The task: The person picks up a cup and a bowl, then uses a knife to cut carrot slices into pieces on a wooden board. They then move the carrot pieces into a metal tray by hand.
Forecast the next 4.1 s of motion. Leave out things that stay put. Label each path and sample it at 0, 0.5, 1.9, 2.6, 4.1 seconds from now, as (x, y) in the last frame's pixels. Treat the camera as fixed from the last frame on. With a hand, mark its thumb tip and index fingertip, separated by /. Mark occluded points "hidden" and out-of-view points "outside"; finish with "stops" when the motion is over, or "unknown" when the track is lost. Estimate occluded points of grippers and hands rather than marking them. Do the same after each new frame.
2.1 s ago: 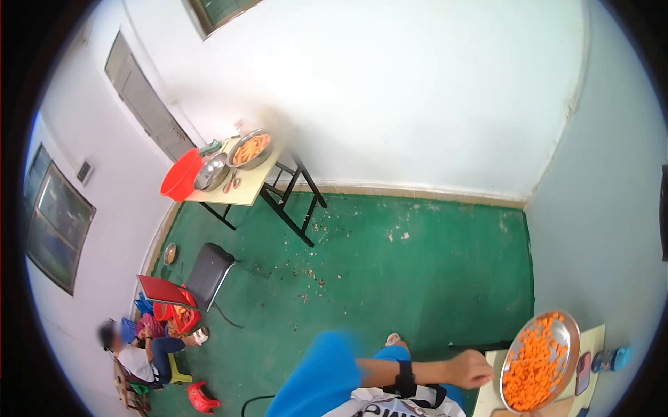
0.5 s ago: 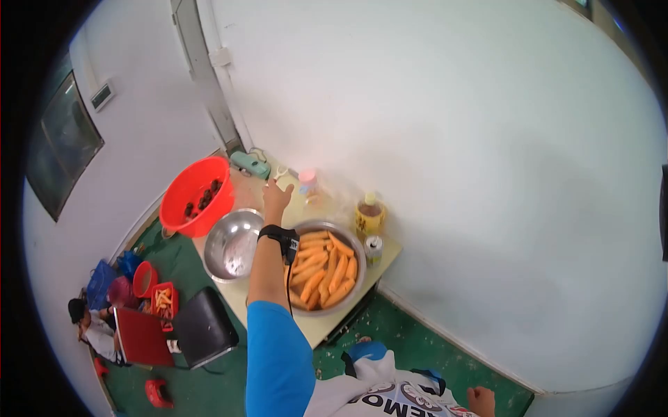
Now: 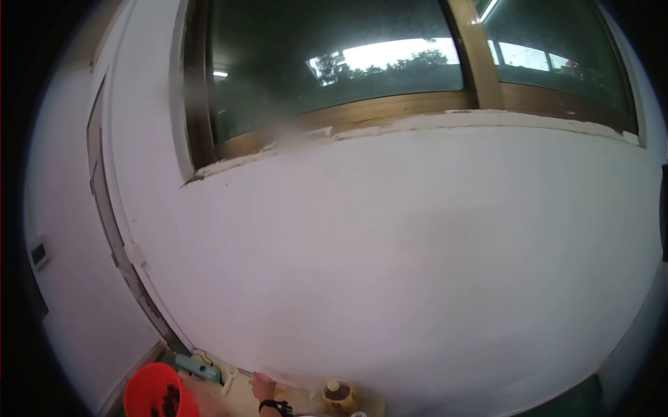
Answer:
clear polka-dot water bottle: (266, 399) (260, 399) outside outside hidden
pink bottle lid with blue loop: (255, 382) (241, 382) outside outside hidden

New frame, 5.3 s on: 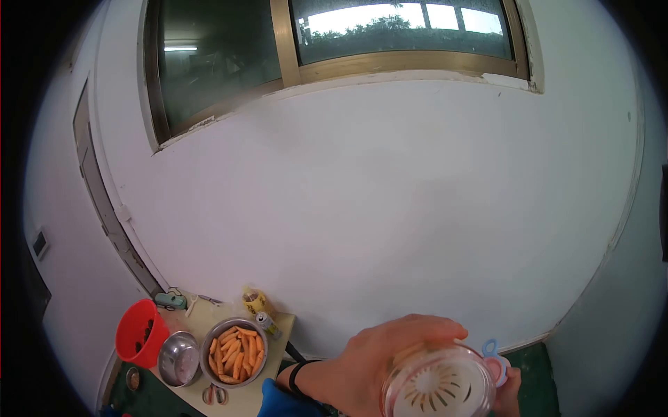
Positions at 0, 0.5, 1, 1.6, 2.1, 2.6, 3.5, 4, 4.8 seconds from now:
clear polka-dot water bottle: (436, 384) (460, 360) (472, 318) (469, 302) (456, 293) (486, 271) (525, 272) (518, 271) (519, 308)
pink bottle lid with blue loop: (496, 368) (497, 376) (481, 382) hidden hidden hidden hidden hidden hidden
left hand: (434, 396)/(445, 328) (473, 380)/(480, 358) (502, 359)/(523, 366) (499, 338)/(518, 344) (494, 342)/(514, 345) (519, 328)/(537, 323) (556, 355)/(591, 338) (555, 354)/(589, 336) (547, 352)/(542, 352)
right hand: (511, 366)/(487, 360) (515, 371)/(490, 370) (509, 375)/(488, 371) (499, 368)/(473, 373) (484, 375)/(462, 372) (486, 369)/(467, 373) (486, 371)/(469, 374) (485, 371)/(471, 375) (482, 379)/(466, 382)

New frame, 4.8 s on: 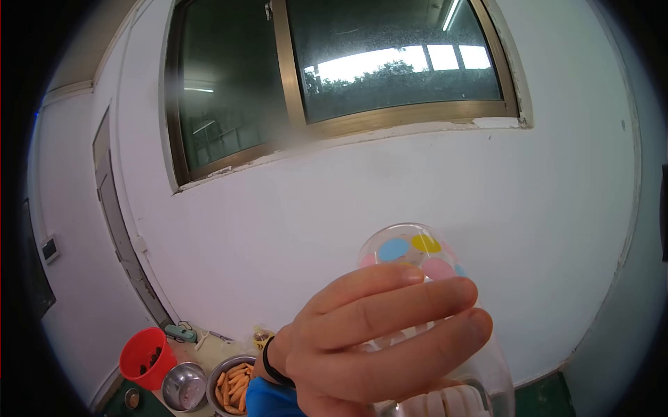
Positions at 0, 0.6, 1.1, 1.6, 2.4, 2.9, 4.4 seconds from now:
clear polka-dot water bottle: (428, 321) (400, 349) hidden hidden outside hidden (383, 395)
pink bottle lid with blue loop: hidden hidden hidden hidden (456, 403) outside (393, 382)
left hand: (455, 356)/(456, 357) (426, 392)/(436, 391) unknown

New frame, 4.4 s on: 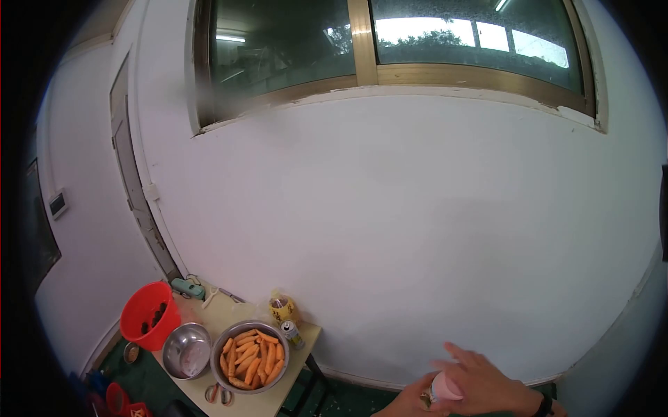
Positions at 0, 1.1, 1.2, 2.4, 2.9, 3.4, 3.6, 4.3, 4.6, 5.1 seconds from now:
clear polka-dot water bottle: (431, 399) (425, 408) (422, 409) outside (346, 392) (277, 355) (251, 341) (233, 292) (245, 303) (250, 307)
pink bottle lid with blue loop: (448, 387) (440, 397) (436, 400) (399, 406) (359, 377) (283, 347) (244, 314) (222, 279) (235, 292) (242, 295)
left hand: (452, 416)/(450, 371) outside/(446, 385) outside/(443, 386) outside/(409, 389) (359, 403)/(354, 364) (268, 350)/(275, 355) (228, 324)/(238, 328) (217, 286)/(223, 289) (232, 298)/(236, 302) (236, 299)/(238, 305)
right hand: (441, 405)/(441, 363) (438, 404)/(437, 377) (439, 407)/(440, 386) outside/(382, 395) (354, 397)/(352, 364) (277, 367)/(271, 331) (277, 356)/(273, 320) (356, 371)/(366, 361) (363, 374)/(372, 365) (358, 380)/(367, 371)

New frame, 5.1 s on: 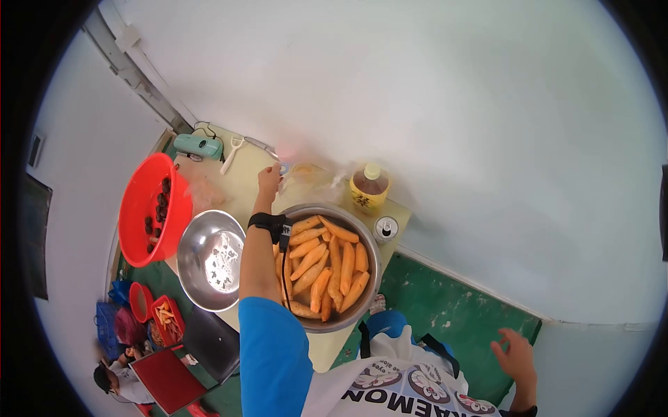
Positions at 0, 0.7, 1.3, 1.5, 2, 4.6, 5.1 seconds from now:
left hand: (278, 162)/(281, 168) (485, 341)/(472, 346) outside outside outside unknown
right hand: (493, 347)/(501, 333) outside outside outside outside unknown

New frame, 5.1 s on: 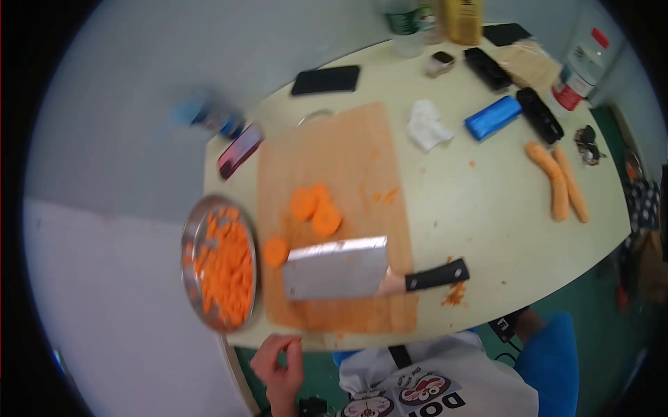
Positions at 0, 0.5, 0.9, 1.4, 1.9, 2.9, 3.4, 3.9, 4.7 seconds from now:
cleaver with black handle: (360, 271) (360, 271) (354, 271) (368, 247) (408, 241) (399, 275) (389, 272) (360, 296) (362, 305)
round carrot slice: (276, 251) (276, 251) (276, 251) (276, 251) (276, 251) (333, 304) stops
left hand: (293, 340)/(292, 338) (336, 372)/(334, 366) (326, 373)/(323, 368) (303, 354)/(302, 350) (298, 349)/(291, 341) (314, 307)/(302, 291) (278, 323)/(283, 315) (252, 316)/(257, 300) (264, 299)/(271, 294)
right hand: (488, 266)/(488, 257) (465, 314)/(471, 308) (407, 341)/(411, 329) (409, 288)/(393, 259) (452, 335)/(447, 321) (438, 336)/(435, 323) (410, 315)/(424, 314) (381, 338)/(383, 328) (389, 331)/(378, 317)

